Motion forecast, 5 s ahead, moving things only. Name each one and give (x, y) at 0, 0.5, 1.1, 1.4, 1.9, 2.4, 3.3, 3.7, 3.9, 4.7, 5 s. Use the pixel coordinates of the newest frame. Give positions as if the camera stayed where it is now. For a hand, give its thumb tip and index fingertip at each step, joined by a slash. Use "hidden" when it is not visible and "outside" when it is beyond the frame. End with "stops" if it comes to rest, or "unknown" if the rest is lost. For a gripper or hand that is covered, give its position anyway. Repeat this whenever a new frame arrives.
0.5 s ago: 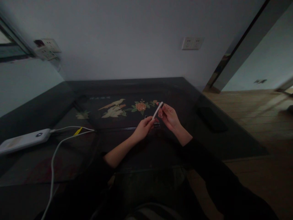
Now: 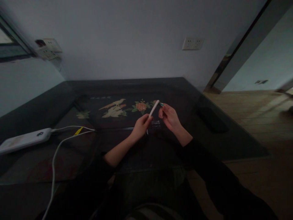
white nail file: (153, 109) (144, 106) (142, 105) (144, 107) (142, 106) (143, 107) (143, 107) (147, 110) (151, 112) (154, 115) (146, 105)
green artificial nail on small holder: (162, 105) (159, 106) (152, 111) (151, 113) (152, 114) (152, 114) (151, 114) (152, 115) (151, 117) (152, 113) (152, 111)
left hand: (153, 117)/(153, 121) (149, 115)/(149, 116) (150, 116)/(147, 112) (151, 117)/(149, 114) (151, 116)/(148, 115) (150, 117)/(147, 115) (151, 116)/(150, 114) (150, 118)/(150, 115) (150, 119)/(151, 116) (150, 121)/(151, 117) (148, 115)/(148, 115)
right hand: (163, 105)/(159, 106) (162, 106)/(154, 108) (154, 110)/(151, 116) (153, 112)/(150, 118) (154, 111)/(151, 119) (154, 111)/(156, 116) (151, 115)/(152, 118) (152, 112)/(150, 119) (151, 115)/(150, 121) (150, 117)/(151, 122) (154, 111)/(151, 113)

